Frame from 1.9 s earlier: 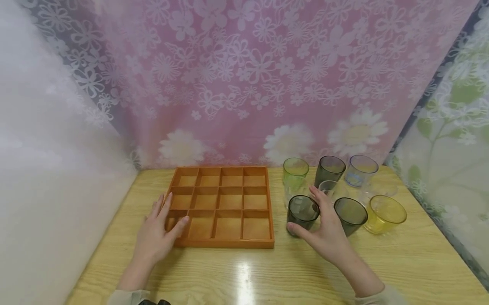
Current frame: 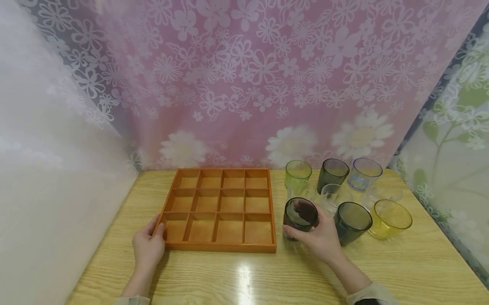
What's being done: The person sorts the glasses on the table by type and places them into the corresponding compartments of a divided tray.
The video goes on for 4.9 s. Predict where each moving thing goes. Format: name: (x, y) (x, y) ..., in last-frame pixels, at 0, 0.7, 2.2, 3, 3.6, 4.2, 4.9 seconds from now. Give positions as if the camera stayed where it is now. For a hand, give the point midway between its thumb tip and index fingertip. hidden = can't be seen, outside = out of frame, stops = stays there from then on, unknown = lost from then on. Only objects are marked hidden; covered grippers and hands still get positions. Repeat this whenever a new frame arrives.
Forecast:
dark gray glass tumbler: (300, 219) (286, 203) (246, 174) (228, 166) (214, 162) (209, 170) (208, 172)
right hand: (295, 214) (281, 200) (242, 170) (225, 162) (211, 157) (208, 167) (214, 168)

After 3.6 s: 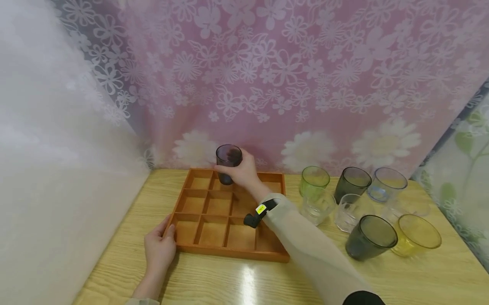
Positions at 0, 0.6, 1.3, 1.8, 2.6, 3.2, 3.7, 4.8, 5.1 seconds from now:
dark gray glass tumbler: (228, 164) (223, 172) stops
dark gray glass tumbler: (371, 237) (371, 237) (371, 237) (371, 237) (371, 237) (371, 237) (371, 237) (376, 245) (375, 246)
right hand: (225, 159) (221, 169) (228, 170) (259, 166) (312, 173) (351, 191) (371, 207) (372, 232) (367, 237)

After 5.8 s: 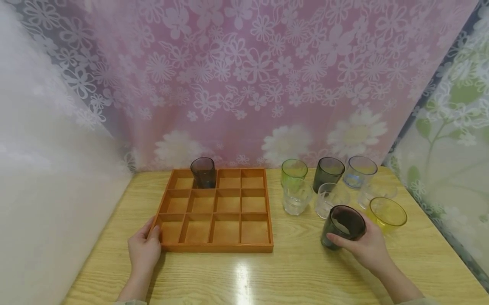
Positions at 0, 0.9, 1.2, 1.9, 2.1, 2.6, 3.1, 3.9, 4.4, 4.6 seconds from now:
dark gray glass tumbler: (343, 227) (305, 201) (288, 186) (256, 168) (247, 167) (237, 164) (230, 167) (228, 173) stops
right hand: (337, 222) (301, 196) (284, 182) (252, 165) (244, 163) (233, 160) (228, 162) (226, 169) (233, 168) (242, 167)

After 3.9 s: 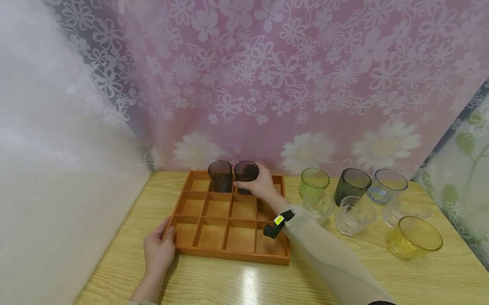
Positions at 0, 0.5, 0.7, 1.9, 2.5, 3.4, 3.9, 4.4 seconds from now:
right hand: (244, 174) (251, 173) (261, 173) (335, 188) (366, 197) (430, 217) (423, 231) (410, 234)

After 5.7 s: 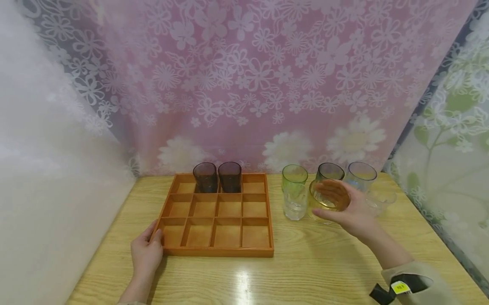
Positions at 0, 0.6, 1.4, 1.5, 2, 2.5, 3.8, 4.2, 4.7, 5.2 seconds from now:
yellow glass: (330, 197) (291, 192) (245, 193) (239, 193) (219, 193) (203, 193) (202, 201) stops
right hand: (322, 197) (287, 188) (242, 189) (237, 190) (218, 190) (202, 192) (206, 199) (210, 199) (231, 200) (280, 194)

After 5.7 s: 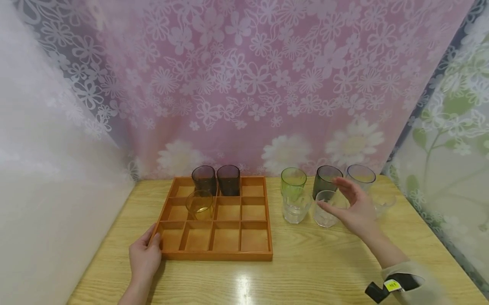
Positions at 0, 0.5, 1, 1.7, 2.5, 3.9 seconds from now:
clear faceted glass: (329, 209) (329, 209) (330, 209) (331, 210) (333, 205) (258, 200)
right hand: (331, 191) (340, 197) (330, 204) (327, 205) (328, 200) (255, 198)

